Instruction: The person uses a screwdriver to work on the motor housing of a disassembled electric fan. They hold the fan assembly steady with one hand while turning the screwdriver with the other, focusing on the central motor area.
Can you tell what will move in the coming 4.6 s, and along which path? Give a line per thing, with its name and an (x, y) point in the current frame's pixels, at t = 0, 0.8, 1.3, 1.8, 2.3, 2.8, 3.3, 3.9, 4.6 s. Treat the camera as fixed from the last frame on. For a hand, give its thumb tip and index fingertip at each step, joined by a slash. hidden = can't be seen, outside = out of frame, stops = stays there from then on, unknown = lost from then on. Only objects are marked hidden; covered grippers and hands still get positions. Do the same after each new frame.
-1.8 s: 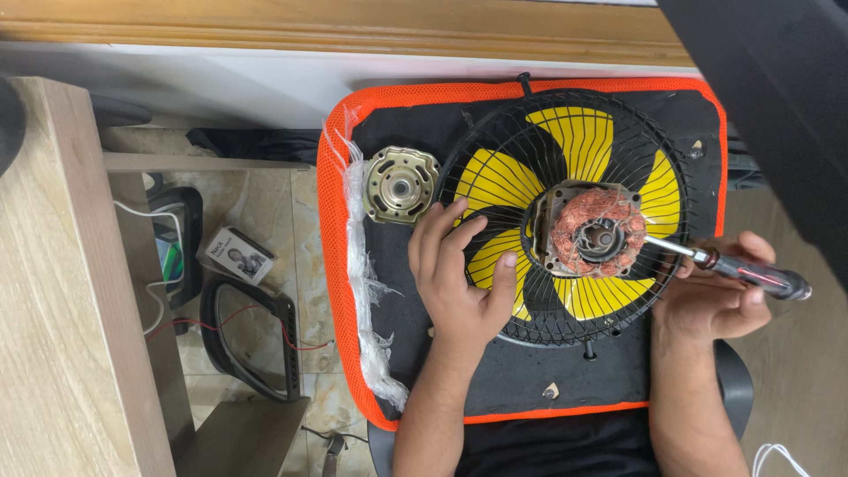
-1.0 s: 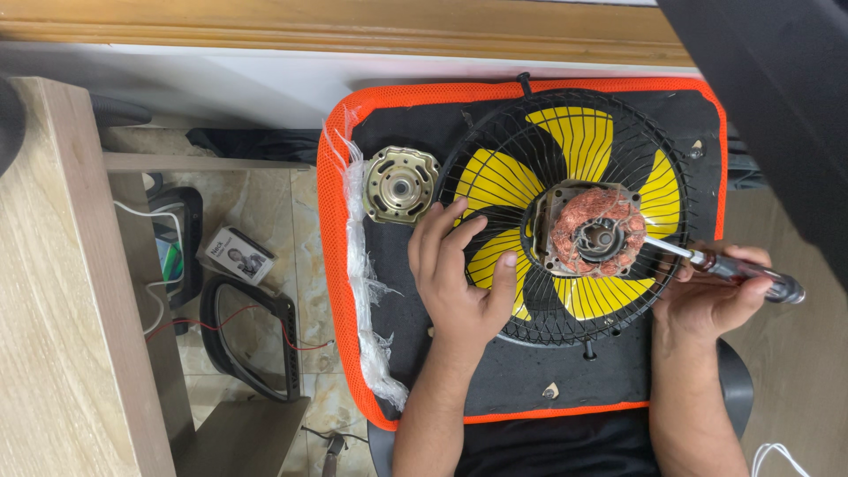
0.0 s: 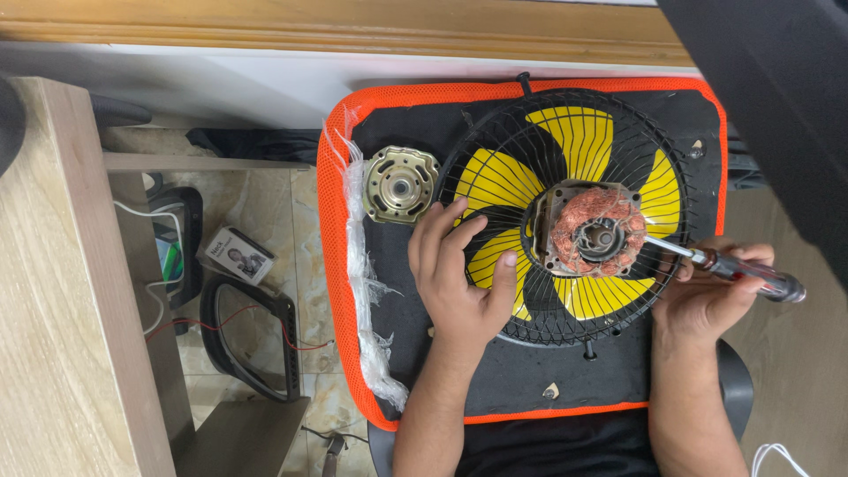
red and black screwdriver: (723, 265) (727, 257) (727, 263) (730, 264) (730, 266) (729, 269) (743, 297) (756, 359) (733, 314)
left hand: (511, 251)/(482, 221) (510, 252)/(482, 221) (511, 251)/(483, 222) (511, 250)/(482, 221) (511, 250)/(482, 221) (510, 250)/(482, 221) (508, 251)/(481, 221) (506, 253)/(479, 222) (542, 269)/(525, 228)
right hand: (758, 283)/(726, 270) (763, 284)/(733, 255) (762, 286)/(720, 278) (754, 284)/(727, 274) (756, 288)/(746, 248) (770, 298)/(731, 275) (804, 344)/(808, 308) (836, 427)/(781, 365) (750, 335)/(820, 305)

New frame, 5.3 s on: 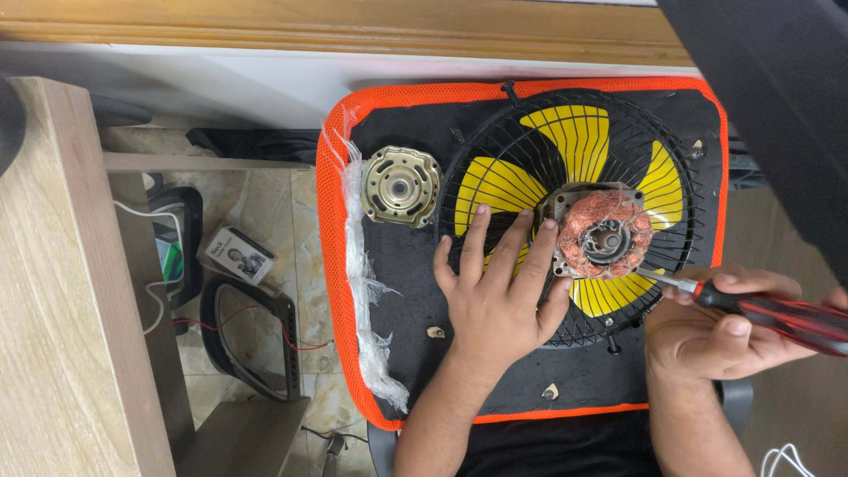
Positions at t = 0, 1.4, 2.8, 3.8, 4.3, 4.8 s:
red and black screwdriver: (737, 303) (752, 316) (742, 332) (750, 332) (744, 327) (743, 308)
left hand: (565, 275)/(549, 223) (562, 277)/(541, 223) (560, 278)/(543, 239) (580, 283)/(537, 250) (550, 276)/(538, 233) (557, 284)/(542, 234)
right hand: (734, 313)/(822, 297) (771, 333)/(844, 326) (737, 335)/outside (764, 348)/(833, 339) (761, 344)/(820, 328) (744, 318)/(807, 293)

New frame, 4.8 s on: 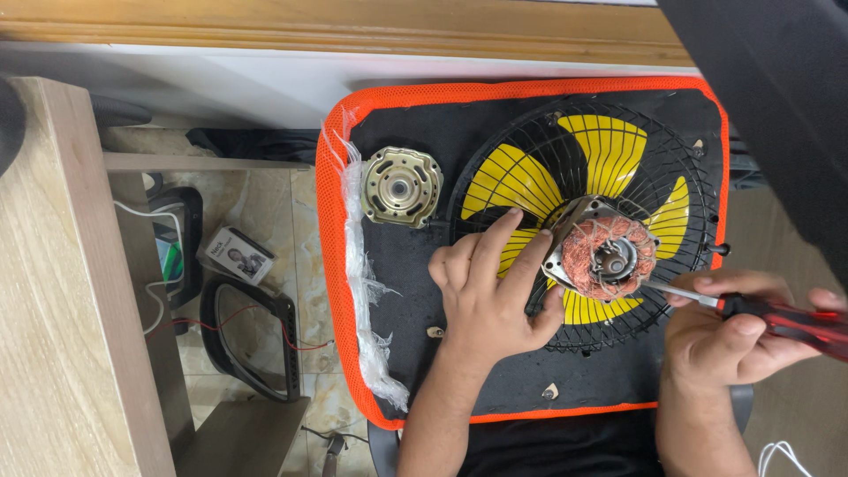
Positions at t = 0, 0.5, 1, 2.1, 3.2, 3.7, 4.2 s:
red and black screwdriver: (745, 309) (744, 314) (756, 299) (742, 334) (761, 304) stops
right hand: (745, 319)/(808, 294) (724, 316)/(803, 303) (739, 305)/(827, 293) (746, 358)/(740, 304) (804, 336)/(826, 291) (775, 316)/(804, 304) (782, 320)/(807, 292)

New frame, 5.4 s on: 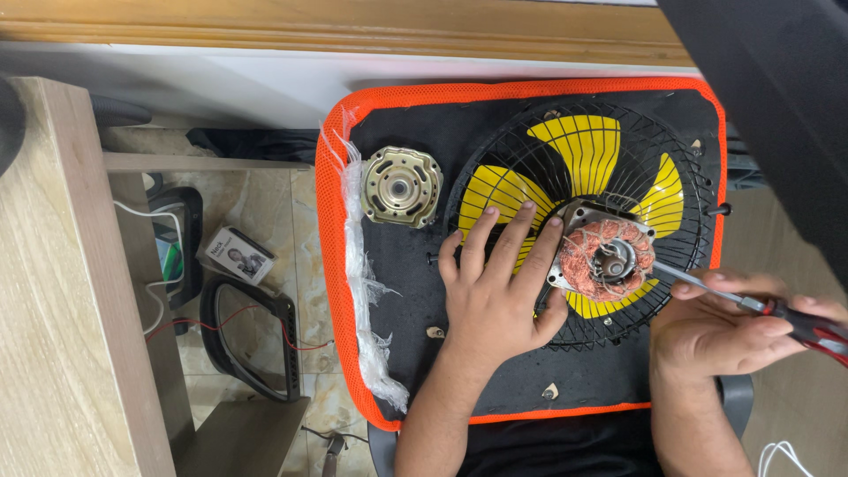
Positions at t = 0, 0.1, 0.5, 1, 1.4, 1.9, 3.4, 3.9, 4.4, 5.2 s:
right hand: (772, 327)/(794, 301) (779, 330)/(794, 296) (771, 320)/(792, 297) (776, 317)/(797, 290) (779, 320)/(789, 291) (782, 316)/(788, 288) (792, 318)/(782, 285) (779, 311)/(775, 292) (785, 309)/(781, 286) (785, 311)/(779, 287)

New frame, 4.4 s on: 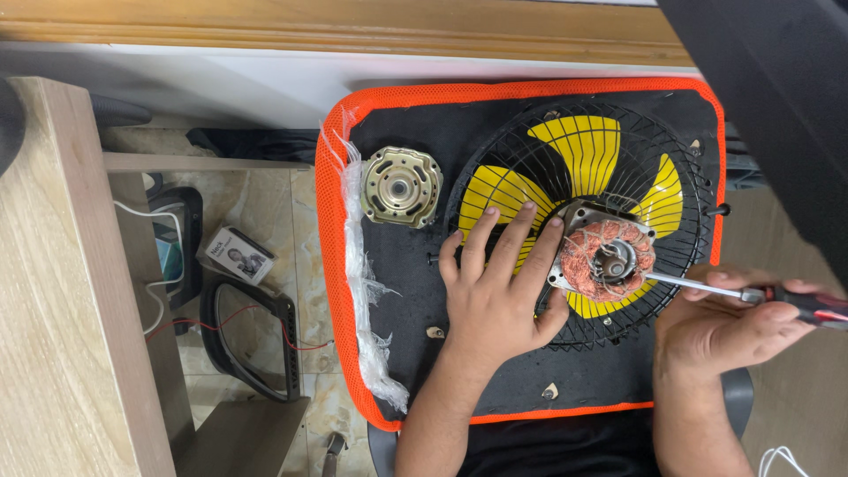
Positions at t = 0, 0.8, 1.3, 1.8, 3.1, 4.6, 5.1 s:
red and black screwdriver: (753, 295) (752, 299) (753, 300) (753, 296) (758, 314) (754, 306) (752, 304)
right hand: (785, 310)/(781, 286) (785, 311)/(778, 287) (783, 311)/(779, 290) (774, 307)/(793, 285) (814, 356)/(738, 307) (778, 315)/(789, 285) (780, 312)/(786, 286)

